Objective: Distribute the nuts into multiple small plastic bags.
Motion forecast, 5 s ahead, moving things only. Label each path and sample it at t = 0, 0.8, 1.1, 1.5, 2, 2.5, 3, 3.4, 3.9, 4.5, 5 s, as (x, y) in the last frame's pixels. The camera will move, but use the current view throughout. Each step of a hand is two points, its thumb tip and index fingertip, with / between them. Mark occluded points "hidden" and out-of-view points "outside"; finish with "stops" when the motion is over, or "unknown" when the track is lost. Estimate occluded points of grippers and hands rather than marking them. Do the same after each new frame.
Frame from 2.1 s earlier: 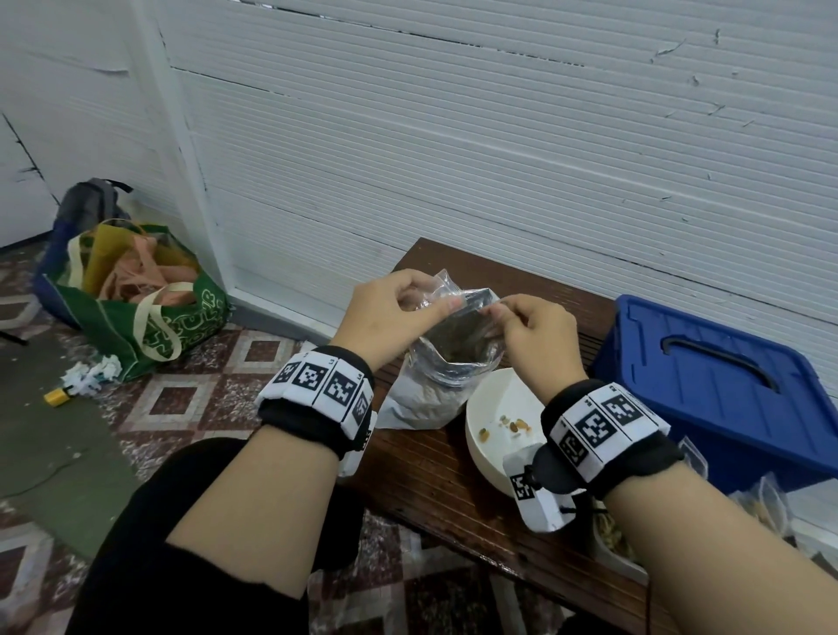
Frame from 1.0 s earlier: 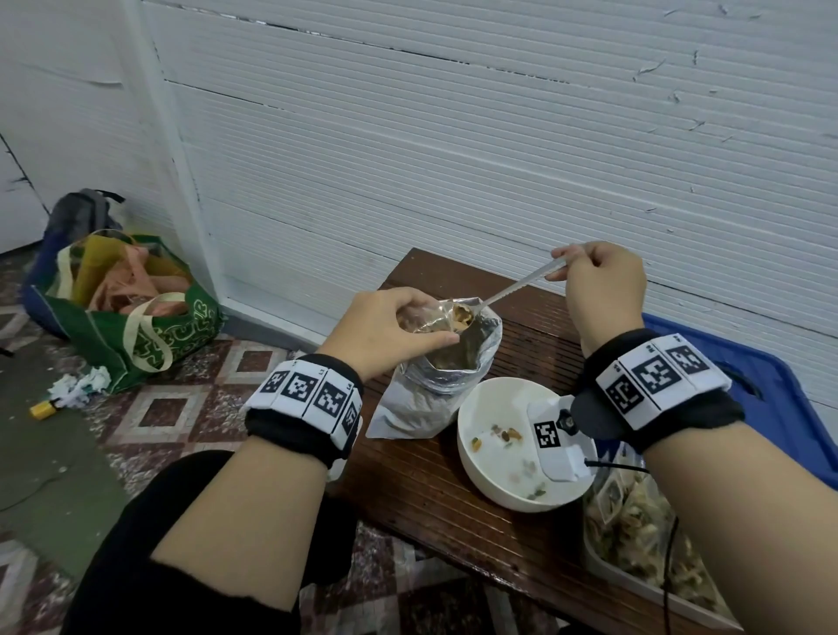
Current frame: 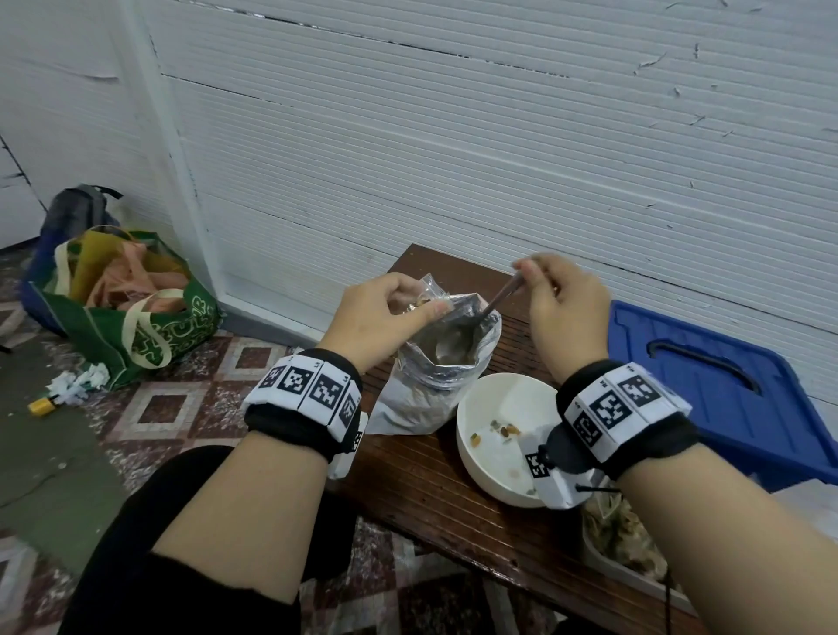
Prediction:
metal spoon: (491, 305) (475, 333) (497, 319) (527, 279) (493, 276) (528, 252) (480, 333) (477, 331) hidden hidden hidden
small clear plastic bag: (422, 300) (420, 300) (415, 298) (422, 307) (425, 305) (410, 290) (416, 281) (430, 281) (510, 311) (637, 409) (734, 443)
left hand: (446, 307)/(429, 297) (446, 307)/(427, 299) (441, 305)/(423, 296) (447, 318)/(432, 302) (457, 328)/(441, 293) (447, 300)/(427, 285) (446, 290)/(433, 274) (450, 283)/(443, 258) (524, 303)/(519, 266) (666, 409)/(666, 365) (759, 436)/(776, 401)
right hand: (525, 264)/(510, 268) (517, 294)/(496, 306) (564, 281)/(540, 290) (608, 244)/(580, 245) (562, 231)/(538, 232) (615, 206)/(591, 203) (495, 300)/(489, 308) (488, 295)/(491, 307) (566, 267)/(541, 296) (776, 372)/(738, 381) outside

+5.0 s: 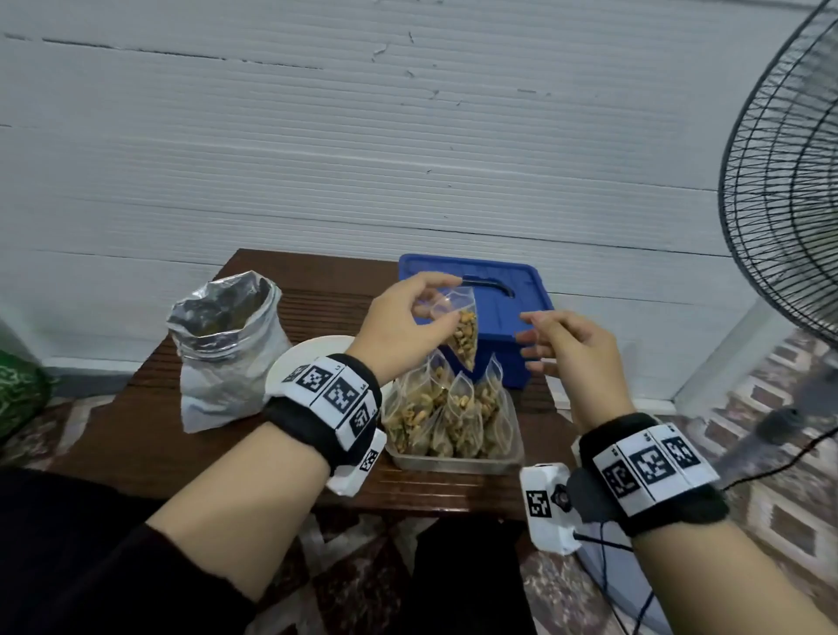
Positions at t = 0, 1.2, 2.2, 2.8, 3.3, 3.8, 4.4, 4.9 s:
small clear plastic bag: (460, 327) (471, 368) (471, 367) (469, 371) (453, 372) (453, 372) hidden hidden
left hand: (456, 313)/(462, 285) (478, 359)/(469, 339) (480, 361)/(475, 359) (484, 358)/(475, 371) (467, 333)/(469, 338) (355, 340)/(359, 338) (343, 428)/(338, 386) (345, 417)/(333, 382)
right hand: (538, 319)/(520, 321) (521, 349)/(510, 351) (525, 355)/(514, 357) (522, 354)/(511, 356) (519, 342)/(510, 346) (439, 326)/(430, 331) (379, 336)/(364, 334) (398, 330)/(386, 327)

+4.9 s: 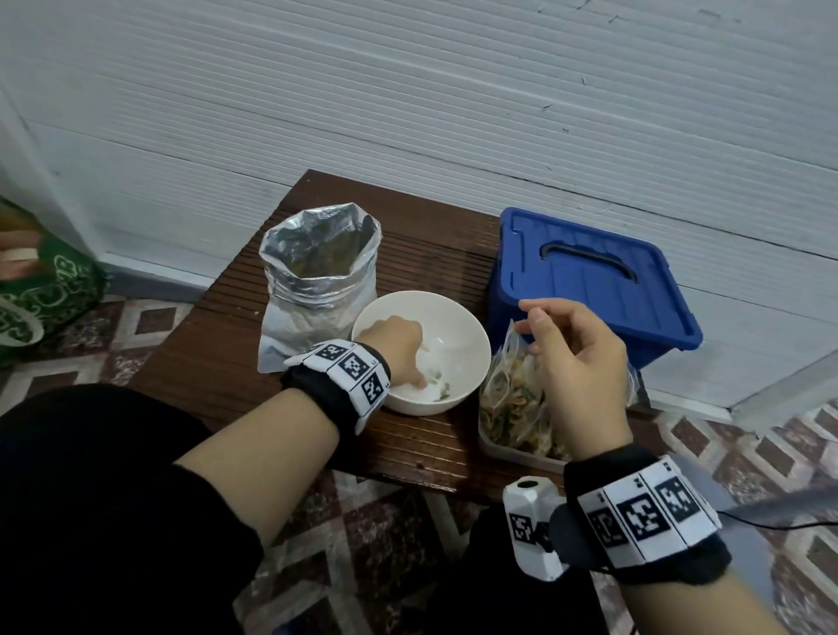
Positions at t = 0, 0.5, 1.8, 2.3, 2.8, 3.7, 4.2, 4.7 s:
metal spoon: hidden hidden hidden hidden hidden (340, 276) (339, 286) (371, 255)
small clear plastic bag: (427, 367) (456, 286) (493, 306) (480, 289) (313, 195) (281, 241) (284, 251) (276, 244)
left hand: (427, 389)/(414, 346) (484, 281)/(433, 272) (515, 373)/(527, 241) (517, 335)/(508, 260) (357, 174)/(340, 155) (311, 268)/(295, 216) (320, 286)/(299, 229) (307, 271)/(292, 215)
right hand: (537, 315)/(522, 308) (483, 316)/(484, 306) (533, 306)/(521, 327) (541, 289)/(526, 299) (438, 239)/(427, 236) (334, 245)/(340, 253) (334, 251)/(344, 268) (424, 190)/(421, 215)

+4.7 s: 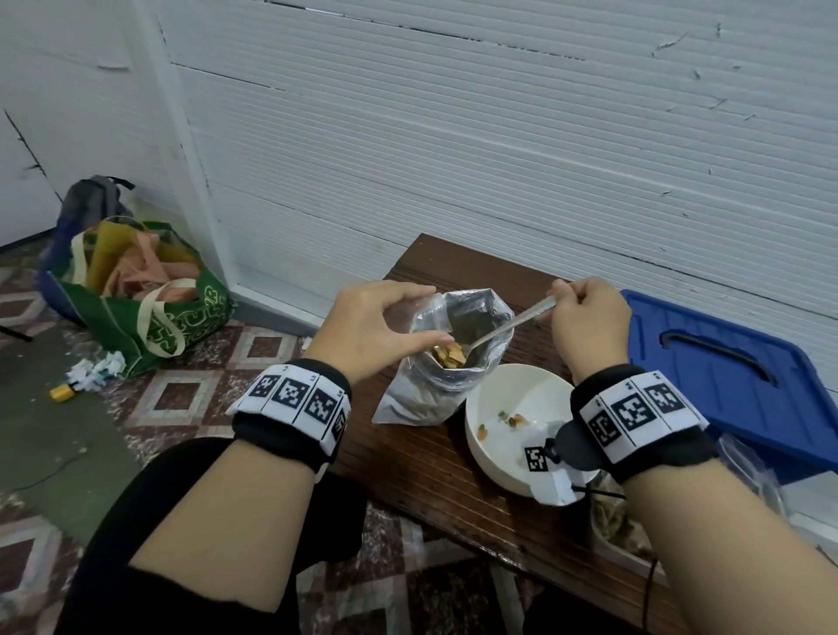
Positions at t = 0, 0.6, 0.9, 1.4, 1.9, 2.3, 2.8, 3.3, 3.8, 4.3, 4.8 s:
metal spoon: (498, 331) (524, 279) (514, 279) (500, 254) (541, 228) (482, 310) (475, 315) (510, 301) (518, 270) (529, 224) (477, 325)
small clear plastic bag: (427, 318) (431, 306) (444, 303) (449, 303) (426, 281) (430, 286) (431, 292) (416, 284) (440, 297) (420, 278) (419, 280)
left hand: (453, 346)/(439, 293) (463, 333)/(443, 288) (480, 327)/(458, 291) (479, 333)/(466, 284) (454, 301)/(432, 266) (461, 307)/(444, 276) (459, 313)/(445, 279) (445, 304)/(432, 272) (469, 327)/(455, 281) (453, 290)/(433, 275) (451, 293)/(436, 277)
right hand: (557, 279)/(550, 301) (593, 226)/(580, 248) (574, 225)/(562, 244) (554, 197)/(542, 211) (625, 172)/(614, 185) (483, 277)/(492, 290) (483, 288)/(493, 305) (579, 247)/(573, 265) (590, 212)/(580, 233) (614, 172)/(611, 188) (473, 300)/(484, 310)

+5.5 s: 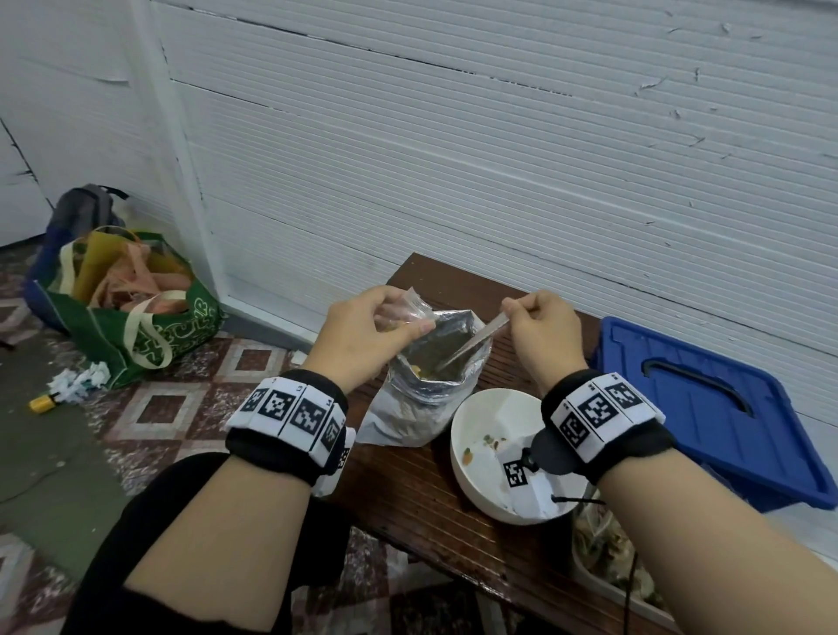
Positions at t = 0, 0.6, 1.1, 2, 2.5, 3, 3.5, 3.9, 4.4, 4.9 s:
metal spoon: (469, 344) (520, 295) (479, 291) (479, 328) (466, 353) hidden hidden hidden hidden hidden
small clear plastic bag: (405, 312) (411, 320) (422, 323) (411, 296) (414, 294) (480, 330) (652, 454) (805, 546) (761, 584) (762, 588)
left hand: (435, 327)/(414, 302) (438, 345)/(425, 305) (454, 347)/(439, 306) (436, 307)/(427, 285) (436, 306)/(423, 284) (496, 318)/(495, 286) (654, 469)/(638, 405) (625, 470)/(623, 453) (627, 479)/(623, 464) (626, 481)/(624, 467)
right hand: (507, 299)/(506, 317) (599, 246)/(580, 264) (540, 237)/(538, 254) (497, 287)/(503, 305) (464, 323)/(483, 327) (539, 291)/(516, 317) (681, 407)/(670, 440) (837, 497)/outside (776, 543)/(775, 572) (785, 542)/(781, 567)

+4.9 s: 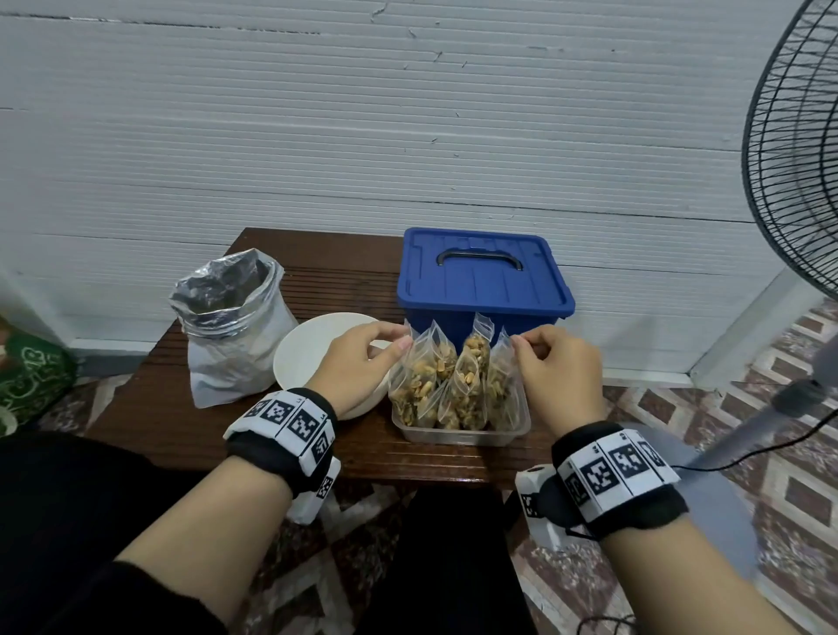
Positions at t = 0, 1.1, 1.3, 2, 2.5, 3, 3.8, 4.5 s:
small clear plastic bag: hidden hidden hidden hidden hidden (358, 375) (376, 292) (382, 312)
left hand: (406, 339)/(410, 331) (402, 342)/(408, 332) (401, 343)/(407, 333) (365, 339)/(366, 331) (362, 395)/(349, 361) (343, 391)/(336, 360) (375, 301)/(366, 310) (386, 336)/(322, 272)
right hand: (513, 336)/(512, 354) (509, 345)/(510, 354) (501, 361)/(508, 369) (484, 344)/(497, 342) (486, 326)/(493, 333) (462, 325)/(467, 327) (386, 315)/(390, 323) (405, 318)/(406, 305)

